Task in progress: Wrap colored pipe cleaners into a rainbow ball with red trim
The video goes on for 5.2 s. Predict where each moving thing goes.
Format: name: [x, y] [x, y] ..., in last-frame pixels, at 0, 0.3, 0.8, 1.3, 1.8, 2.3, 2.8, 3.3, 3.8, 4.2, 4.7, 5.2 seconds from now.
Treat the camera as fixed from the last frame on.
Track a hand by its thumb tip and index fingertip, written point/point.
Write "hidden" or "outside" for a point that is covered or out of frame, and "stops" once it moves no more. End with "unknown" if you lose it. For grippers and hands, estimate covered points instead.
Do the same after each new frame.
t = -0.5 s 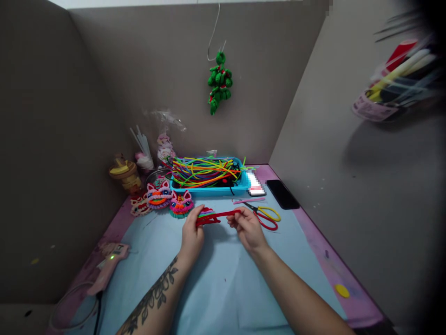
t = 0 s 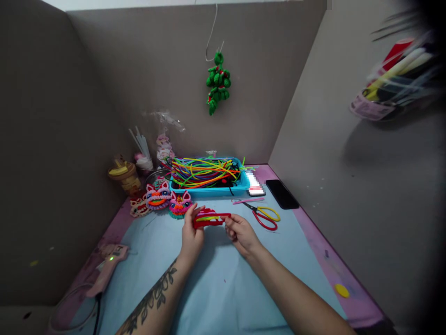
rainbow pipe cleaner ball with red trim: [207, 218] [208, 218] [204, 218] [211, 220] [212, 221] [211, 220] [218, 222] [210, 220] stops
left hand: [200, 223]/[197, 205] [202, 220]/[200, 205] [197, 223]/[200, 205] [203, 226]/[207, 209] [204, 227]/[209, 209] [202, 227]/[209, 211] [211, 228]/[217, 214] [202, 226]/[207, 210] [203, 228]/[209, 210] [205, 228]/[211, 211] [204, 228]/[210, 210] [203, 229]/[208, 208]
right hand: [224, 219]/[223, 222] [222, 222]/[218, 219] [227, 225]/[221, 216] [217, 226]/[216, 226] [220, 223]/[221, 226] [221, 226]/[220, 218] [210, 240]/[203, 241] [221, 235]/[216, 229] [220, 226]/[215, 226] [223, 224]/[217, 226] [223, 224]/[216, 224] [210, 235]/[212, 221]

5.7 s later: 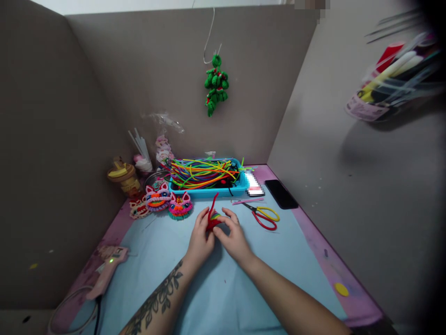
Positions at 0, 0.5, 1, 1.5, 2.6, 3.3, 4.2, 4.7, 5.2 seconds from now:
right hand: [216, 227]/[215, 220] [216, 229]/[212, 225] [213, 232]/[211, 223] [249, 207]/[249, 209] [228, 224]/[222, 223] [221, 221]/[222, 225] [220, 224]/[221, 227] stops

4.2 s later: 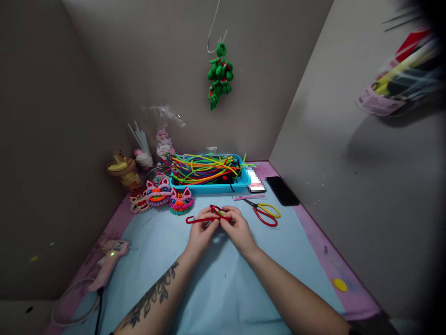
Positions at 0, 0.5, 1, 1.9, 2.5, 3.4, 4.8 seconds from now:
rainbow pipe cleaner ball with red trim: [219, 214] [222, 214] [224, 214] [217, 217] [217, 223] [218, 220] [215, 219]
left hand: [218, 220]/[219, 217] [217, 220]/[219, 219] [218, 219]/[217, 222] [214, 218]/[213, 220] [212, 215]/[210, 215] [209, 212]/[207, 216] [223, 226]/[214, 204]
right hand: [221, 219]/[223, 222] [224, 219]/[224, 222] [224, 219]/[224, 221] [223, 214]/[224, 220] [219, 217]/[219, 218] [228, 214]/[226, 216] [224, 216]/[225, 222]

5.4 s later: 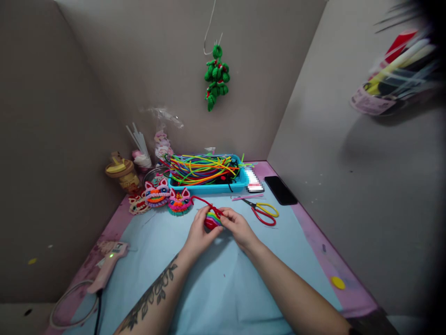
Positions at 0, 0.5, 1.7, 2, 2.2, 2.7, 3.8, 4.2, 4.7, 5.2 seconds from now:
rainbow pipe cleaner ball with red trim: [213, 220] [216, 220] [220, 231] [220, 232] [221, 235] [214, 211] [203, 209] [205, 209] [205, 206] [210, 209]
left hand: [220, 226]/[212, 207] [213, 221]/[215, 219] [213, 224]/[211, 229] [213, 227]/[213, 224] [218, 231]/[214, 225] [210, 214]/[203, 204] [201, 210]/[198, 208] [203, 210]/[201, 208] [200, 212]/[200, 208] [205, 213]/[205, 210]
right hand: [220, 216]/[221, 221] [218, 220]/[222, 224] [224, 224]/[226, 227] [222, 226]/[226, 230] [221, 228]/[224, 232] [227, 212]/[229, 209] [227, 214]/[228, 217] [225, 217]/[225, 220] [220, 218]/[220, 219] [218, 216]/[218, 216]

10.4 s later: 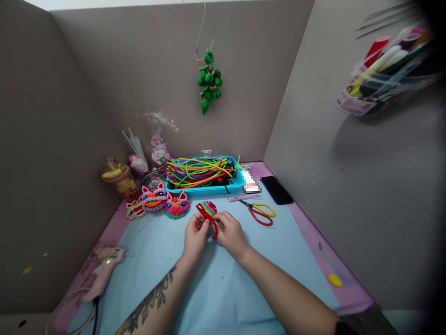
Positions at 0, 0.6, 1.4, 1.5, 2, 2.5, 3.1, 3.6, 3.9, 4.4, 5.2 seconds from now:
rainbow pipe cleaner ball with red trim: [207, 210] [209, 210] [212, 213] [213, 214] [215, 218] [209, 213] [211, 211] [210, 212] stops
left hand: [210, 219]/[208, 217] [211, 220]/[208, 218] [215, 222]/[211, 221] [216, 224]/[212, 222] [218, 227]/[217, 228] [212, 222]/[208, 222] stops

